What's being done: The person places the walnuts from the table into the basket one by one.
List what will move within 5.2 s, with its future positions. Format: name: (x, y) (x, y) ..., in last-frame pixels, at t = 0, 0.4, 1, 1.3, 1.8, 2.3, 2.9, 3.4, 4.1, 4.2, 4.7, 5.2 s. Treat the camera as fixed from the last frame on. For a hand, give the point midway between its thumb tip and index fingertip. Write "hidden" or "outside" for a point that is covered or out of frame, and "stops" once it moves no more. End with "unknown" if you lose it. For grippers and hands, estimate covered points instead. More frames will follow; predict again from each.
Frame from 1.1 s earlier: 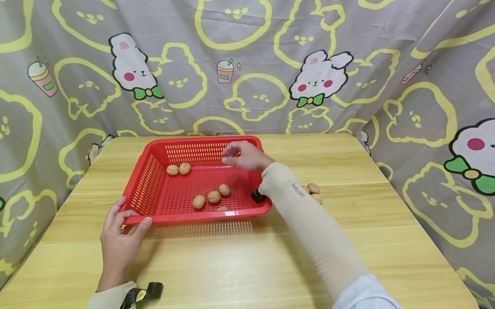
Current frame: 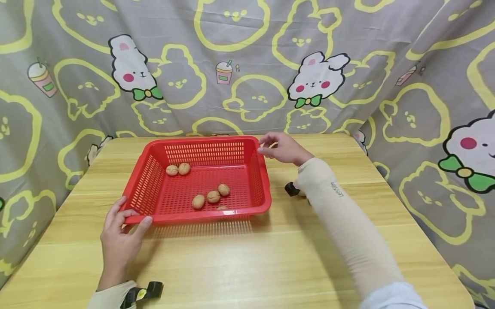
walnut: (311, 187) (311, 187) (311, 187) (311, 187) (311, 187) (312, 187) (313, 186) (315, 183) (312, 179) (311, 176) (305, 168) (299, 162)
right hand: (259, 148) (277, 152) (297, 162) (302, 168) (308, 176) (310, 184) (311, 185) (311, 181) (309, 175) (308, 174) (303, 170) (298, 164)

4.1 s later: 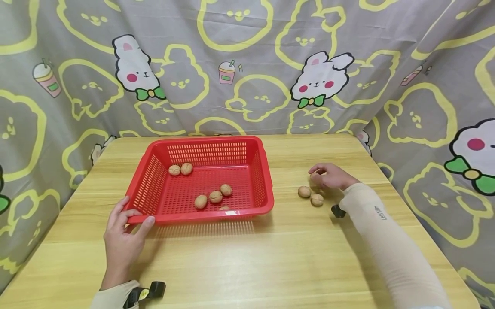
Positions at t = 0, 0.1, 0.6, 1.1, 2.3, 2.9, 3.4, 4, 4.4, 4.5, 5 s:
walnut: (316, 179) (314, 177) (308, 169) (302, 162) (287, 153) (276, 146) (264, 146) (250, 145) (241, 146) (239, 147) (234, 153)
right hand: (312, 175) (311, 175) (306, 171) (301, 164) (283, 155) (272, 148) (259, 147) (244, 146) (236, 148) (234, 148) (229, 154)

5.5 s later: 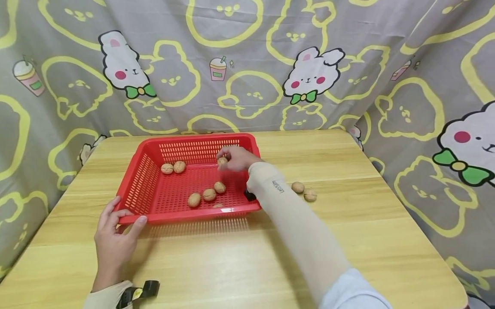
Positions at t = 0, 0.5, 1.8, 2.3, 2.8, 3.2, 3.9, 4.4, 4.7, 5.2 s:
walnut: (223, 161) (216, 179) stops
walnut: (310, 195) (310, 195) (310, 195) (310, 195) (310, 195) (310, 195) (310, 195) (309, 187) (308, 180) (298, 164)
right hand: (217, 164) (217, 162) (238, 130) (269, 134) (293, 154) (304, 181) (308, 196) (309, 187) (304, 178) (296, 167)

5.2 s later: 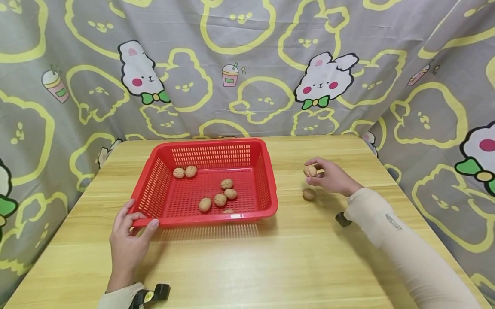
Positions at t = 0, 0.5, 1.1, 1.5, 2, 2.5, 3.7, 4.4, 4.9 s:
walnut: (310, 171) (292, 159) (275, 151) (267, 146) (254, 142) (243, 147) (205, 171) stops
right hand: (307, 173) (289, 162) (272, 153) (262, 148) (249, 142) (239, 148) (242, 145) (272, 147) (297, 172)

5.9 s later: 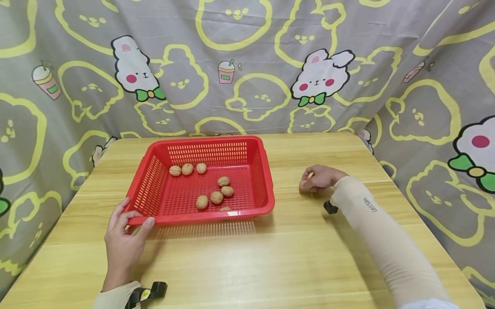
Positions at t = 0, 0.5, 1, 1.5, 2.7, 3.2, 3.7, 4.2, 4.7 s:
walnut: (306, 186) (305, 180) (304, 169) (301, 159) (277, 144) (263, 143) (251, 144) (240, 148) (231, 170)
right hand: (304, 185) (302, 178) (302, 169) (300, 158) (273, 145) (260, 145) (247, 145) (235, 148) (231, 151)

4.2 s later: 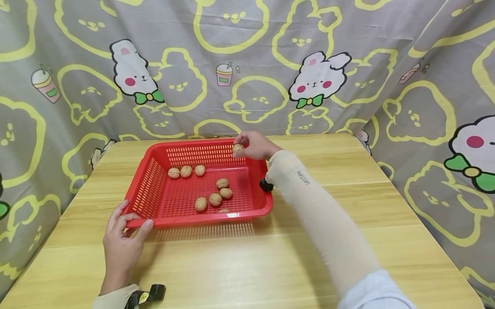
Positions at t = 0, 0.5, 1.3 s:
walnut: (238, 149) (229, 172) (229, 172)

